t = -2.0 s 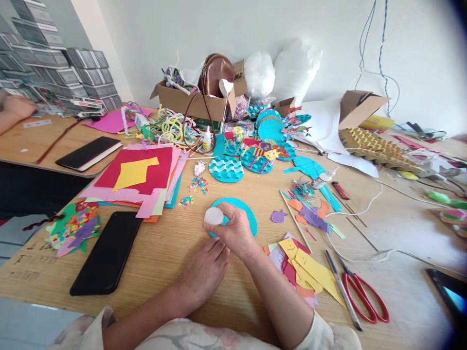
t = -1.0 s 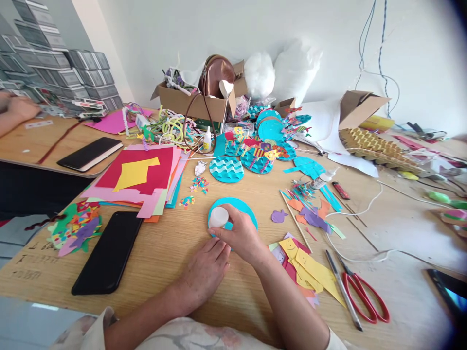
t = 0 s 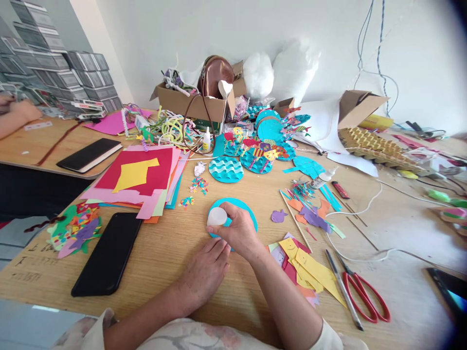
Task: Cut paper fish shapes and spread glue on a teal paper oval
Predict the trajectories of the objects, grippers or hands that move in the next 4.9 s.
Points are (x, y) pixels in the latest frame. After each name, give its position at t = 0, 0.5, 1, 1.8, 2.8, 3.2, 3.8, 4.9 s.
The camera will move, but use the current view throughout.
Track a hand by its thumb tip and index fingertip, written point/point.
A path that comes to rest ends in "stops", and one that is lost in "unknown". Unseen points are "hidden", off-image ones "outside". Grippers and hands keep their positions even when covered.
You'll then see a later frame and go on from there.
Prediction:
white glue bottle with yellow label: (217, 219) (215, 219) (221, 217) (232, 215) (238, 234) (234, 232) (236, 233) (244, 224)
right hand: (208, 224)/(216, 221) (210, 224)/(215, 224) (212, 222)/(221, 223) (228, 213)/(232, 211) (239, 243)/(230, 230) (238, 238)/(229, 226) (244, 234)/(231, 234) (243, 231)/(241, 219)

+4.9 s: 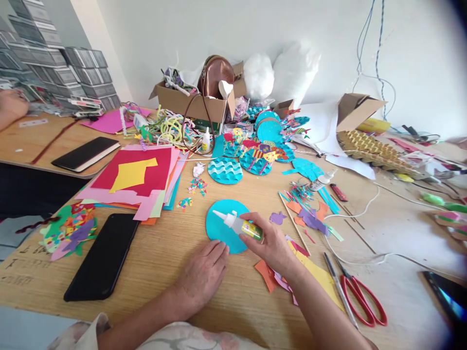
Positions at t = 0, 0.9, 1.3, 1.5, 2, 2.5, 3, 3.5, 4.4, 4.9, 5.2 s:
white glue bottle with yellow label: (243, 227) (244, 210) (229, 216) (226, 217) (222, 218) (219, 219) (216, 220) (214, 220) stops
right hand: (242, 234)/(240, 221) (240, 217)/(242, 207) (220, 226)/(225, 217) (215, 227)/(221, 220) (211, 227)/(218, 223) (210, 227)/(216, 223) (209, 226)/(214, 224) (208, 226)/(212, 223) (206, 226)/(213, 225) stops

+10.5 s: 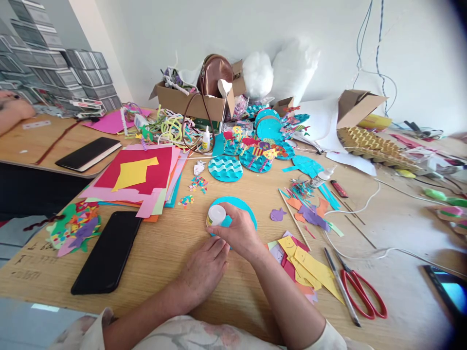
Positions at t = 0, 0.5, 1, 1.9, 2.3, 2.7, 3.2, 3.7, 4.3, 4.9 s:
white glue bottle with yellow label: (216, 217) (216, 216) (215, 217) (218, 221) (214, 221) (218, 213) (221, 211) (226, 212) (219, 214) (216, 216)
right hand: (208, 227)/(212, 217) (208, 223)/(214, 219) (208, 223)/(215, 221) (207, 225)/(217, 227) (206, 228)/(215, 224) (210, 224)/(214, 215) (212, 223)/(217, 213) (217, 220)/(225, 211) (208, 221)/(219, 216) (207, 223)/(218, 220)

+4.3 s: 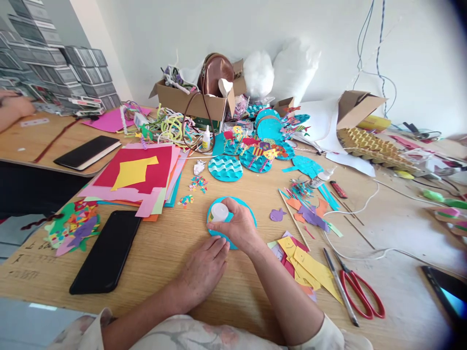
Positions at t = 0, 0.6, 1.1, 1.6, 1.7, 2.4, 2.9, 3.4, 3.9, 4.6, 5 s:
white glue bottle with yellow label: (219, 214) (216, 216) (214, 216) (212, 216) (213, 218) (218, 220) (220, 216) (223, 210) (236, 205) (231, 206) (230, 208)
left hand: (223, 257)/(228, 248) (223, 257)/(227, 250) (222, 258)/(228, 250) (222, 258)/(230, 250) (222, 258)/(229, 252) (221, 258)/(229, 251) (221, 259)/(229, 250) (222, 257)/(229, 247) (220, 254)/(230, 250) (215, 222)/(220, 217) (221, 218)/(227, 215)
right hand: (208, 221)/(218, 216) (206, 222)/(218, 220) (206, 221)/(216, 221) (204, 221)/(217, 222) (204, 222)/(217, 223) (208, 226)/(219, 223) (208, 222)/(221, 219) (210, 220)/(223, 214) (235, 200)/(238, 199) (238, 193)/(233, 198) (236, 196)/(230, 200)

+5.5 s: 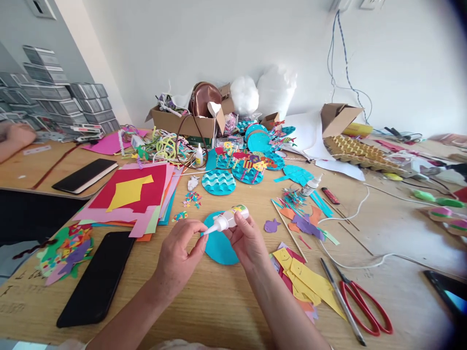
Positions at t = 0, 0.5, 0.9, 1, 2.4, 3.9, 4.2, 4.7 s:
white glue bottle with yellow label: (230, 218) (234, 217) (234, 218) (234, 218) (219, 227) (221, 230) (215, 238) (205, 239)
left hand: (202, 232)/(208, 233) (196, 233)/(205, 227) (201, 230)/(206, 234) (201, 230)/(205, 235) (218, 236)/(220, 244) (219, 240)/(224, 219) (215, 238)/(221, 218) (211, 237)/(216, 225)
right hand: (236, 212)/(236, 211) (238, 211)/(239, 211) (236, 213)/(241, 209) (235, 213)/(241, 209) (224, 213)/(214, 225) (229, 217)/(216, 219) (228, 231)/(216, 223) (225, 231)/(216, 223)

